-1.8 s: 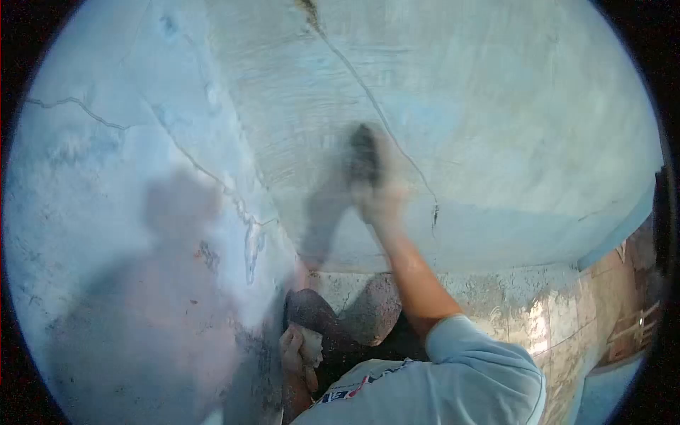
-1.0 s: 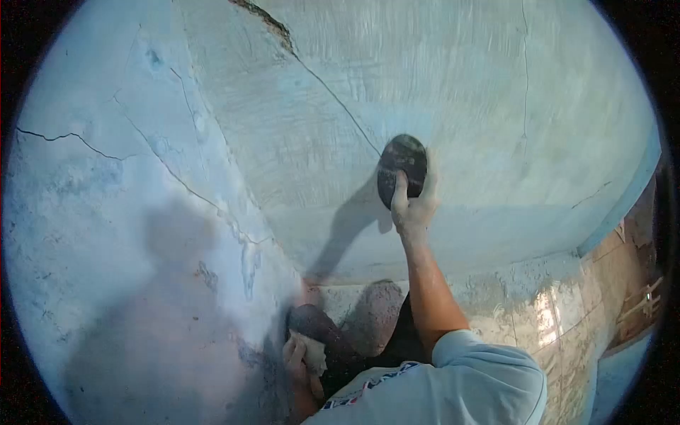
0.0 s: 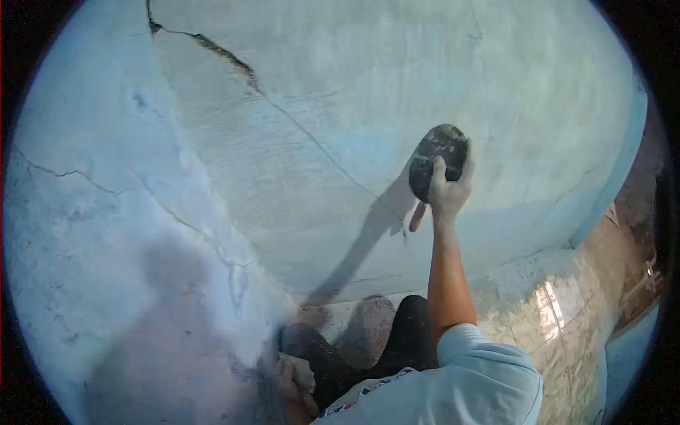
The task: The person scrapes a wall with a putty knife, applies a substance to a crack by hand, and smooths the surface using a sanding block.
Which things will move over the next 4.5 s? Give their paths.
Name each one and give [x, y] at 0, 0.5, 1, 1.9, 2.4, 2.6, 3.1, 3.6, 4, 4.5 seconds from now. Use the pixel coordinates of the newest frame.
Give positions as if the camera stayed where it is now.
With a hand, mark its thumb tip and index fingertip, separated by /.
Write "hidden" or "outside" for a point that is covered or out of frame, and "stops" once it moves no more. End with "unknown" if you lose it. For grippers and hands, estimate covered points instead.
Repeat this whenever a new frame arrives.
dark oval sanding block: [438, 163] [350, 144] [410, 140] [357, 148] [387, 124] [345, 125] [401, 159] [424, 161] [391, 167] [413, 163]
putty knife with crumpled pale sheet: [300, 376] [308, 357] [307, 360] [299, 360] [306, 358] [316, 349] [304, 360] [302, 365] [305, 365] [312, 363]
left hand: [287, 363]/[296, 363] [300, 343]/[308, 344] [296, 345]/[302, 342] [278, 346]/[289, 347] [293, 341]/[300, 341] [301, 332]/[308, 336] [289, 345]/[299, 345] [290, 352]/[296, 348] [290, 349]/[298, 348] [297, 344]/[308, 345]
right hand: [429, 159]/[453, 142] [348, 153]/[363, 118] [359, 142]/[383, 108] [357, 156]/[359, 123] [369, 128]/[376, 92] [356, 139]/[357, 101] [398, 159]/[412, 128] [413, 153]/[430, 133] [385, 170]/[402, 139] [378, 167]/[394, 139]

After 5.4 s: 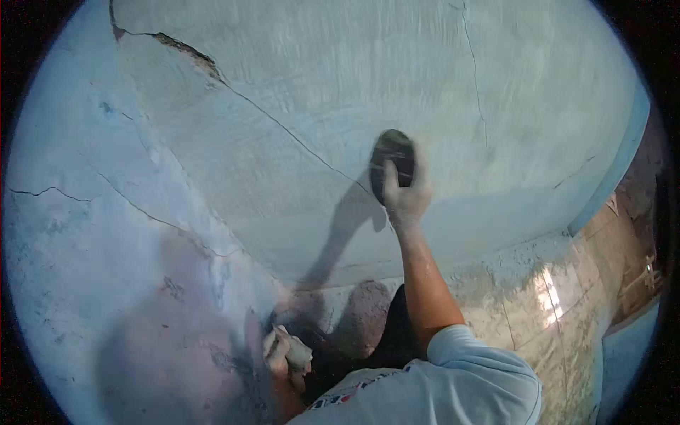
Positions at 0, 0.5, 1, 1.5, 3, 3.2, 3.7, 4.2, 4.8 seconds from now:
dark oval sanding block: [392, 166] [360, 164] [341, 172] [342, 161] [389, 161] [339, 171] [395, 173] [312, 125] [171, 137]
putty knife with crumpled pale sheet: [295, 352] [305, 345] [305, 347] [295, 348] [301, 338] [303, 337] [296, 343] [289, 349] [289, 349]
left hand: [279, 338]/[288, 334] [289, 334]/[293, 329] [291, 334]/[298, 333] [279, 332]/[290, 333] [289, 330]/[292, 319] [288, 326]/[290, 318] [286, 331]/[292, 322] [282, 339]/[286, 342] [280, 342]/[286, 345]
right hand: [387, 163]/[410, 138] [362, 164]/[371, 137] [358, 177]/[365, 143] [354, 168]/[352, 141] [384, 159]/[394, 128] [346, 176]/[348, 145] [396, 164]/[414, 140] [302, 114]/[311, 69] [183, 135]/[173, 114]

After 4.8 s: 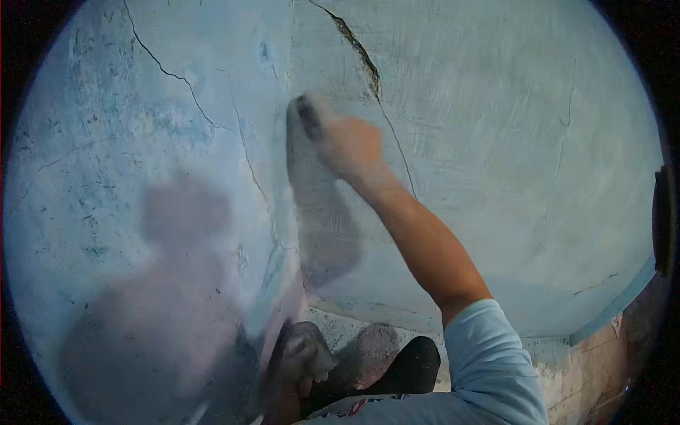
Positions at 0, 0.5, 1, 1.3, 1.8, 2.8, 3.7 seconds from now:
dark oval sanding block: [309, 119] [370, 147] [370, 203] [348, 197] [402, 153] [340, 113] [547, 168]
putty knife with crumpled pale sheet: [318, 358] [296, 374] [285, 382] [301, 368] [315, 364] [309, 361] [296, 363]
left hand: [313, 349]/[315, 353] [287, 362]/[292, 367] [277, 362]/[282, 368] [297, 351]/[299, 355] [304, 344]/[309, 348] [293, 346]/[302, 349] [293, 354]/[297, 349]
right hand: [324, 125]/[321, 100] [371, 150]/[376, 116] [357, 210]/[366, 179] [353, 209]/[353, 175] [403, 167]/[414, 133] [354, 129]/[357, 91] [539, 159]/[554, 137]

